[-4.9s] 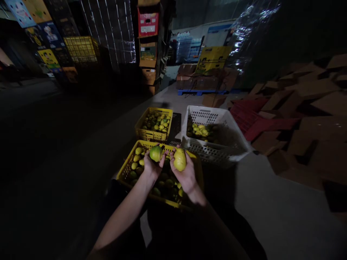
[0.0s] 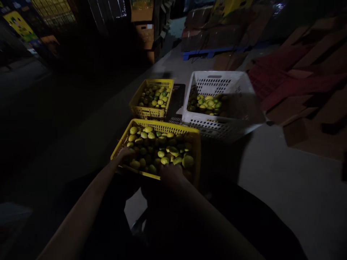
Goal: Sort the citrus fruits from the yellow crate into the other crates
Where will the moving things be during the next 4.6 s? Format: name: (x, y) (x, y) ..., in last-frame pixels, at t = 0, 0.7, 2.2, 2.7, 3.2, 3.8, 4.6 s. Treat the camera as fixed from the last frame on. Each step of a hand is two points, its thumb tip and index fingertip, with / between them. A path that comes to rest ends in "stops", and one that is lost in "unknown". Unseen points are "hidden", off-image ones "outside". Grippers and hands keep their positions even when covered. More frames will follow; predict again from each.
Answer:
large light green lemon: hidden (189, 141) (186, 152) (186, 147) (185, 142) (187, 140) (182, 134)
small yellow-green lemon: hidden hidden (152, 129) (156, 128) (157, 131) (156, 131) (150, 135)
right hand: (163, 176)/(162, 172) (187, 139)/(185, 139) (186, 136)/(180, 135) unknown

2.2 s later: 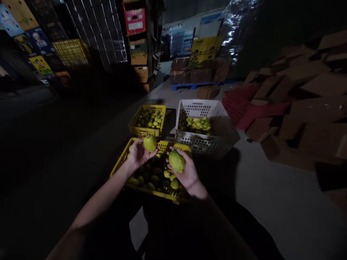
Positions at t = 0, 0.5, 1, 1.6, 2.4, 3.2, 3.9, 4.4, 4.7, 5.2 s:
large light green lemon: (177, 161) (177, 158) (176, 155) (178, 154) (173, 148) (172, 151) (171, 154) (171, 152) (170, 151) (170, 149)
small yellow-green lemon: (150, 144) (153, 143) (154, 146) (153, 147) (148, 149) (150, 151) (154, 151) (152, 151) (153, 151) (152, 144)
left hand: (145, 140)/(152, 140) (148, 135)/(157, 138) (153, 137)/(158, 138) (149, 142)/(156, 140) (149, 137)/(152, 138) (147, 145)/(152, 142) (149, 147)/(156, 144) (151, 139)/(155, 143) (152, 139)/(156, 144) (149, 139)/(155, 137)

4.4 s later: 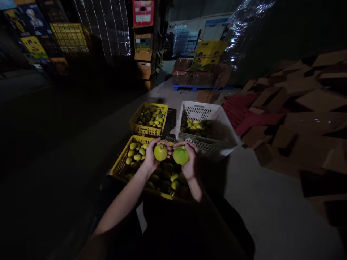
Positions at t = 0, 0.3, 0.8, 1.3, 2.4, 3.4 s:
large light green lemon: (178, 154) (178, 153) (178, 151) (177, 156) (181, 154) (184, 149)
small yellow-green lemon: (160, 152) (162, 152) (159, 144) (159, 149) (157, 145) (155, 144)
left hand: (160, 139)/(165, 143) (161, 139)/(167, 145) (156, 138)/(163, 137) (155, 145)/(161, 142) (154, 139)/(158, 139) (153, 135)/(156, 130)

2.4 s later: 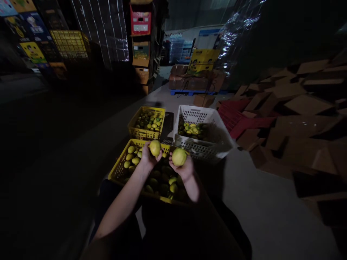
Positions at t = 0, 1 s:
left hand: (152, 142)/(156, 142) (151, 138)/(154, 133)
right hand: (181, 150)/(177, 150) (185, 143)/(182, 140)

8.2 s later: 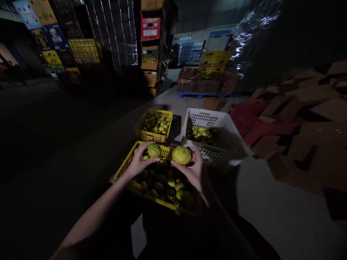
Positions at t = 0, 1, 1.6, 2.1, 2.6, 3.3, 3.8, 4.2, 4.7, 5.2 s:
large yellow lemon: hidden (168, 154) (171, 155) (172, 154) (174, 157) (182, 160) (182, 162) (178, 161) (178, 160) hidden
green and yellow citrus fruit: (154, 151) (151, 154) (156, 152) (158, 151) (159, 153) (162, 156) (158, 155) (159, 151) (154, 155) (151, 153)
left hand: (161, 158)/(156, 143) (155, 155)/(155, 144) (151, 141)/(160, 158) (154, 142)/(160, 150) (156, 150)/(160, 144) (158, 151)/(170, 152) (153, 147)/(164, 149) (154, 147)/(165, 147) (151, 149)/(155, 147) (149, 149)/(152, 146)

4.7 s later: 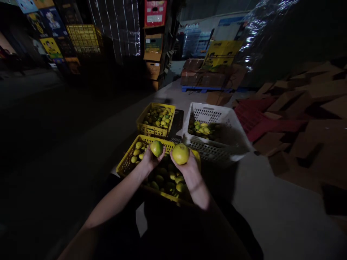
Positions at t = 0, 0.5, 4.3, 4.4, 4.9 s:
large yellow lemon: (181, 154) hidden (169, 147) (172, 147) (174, 148)

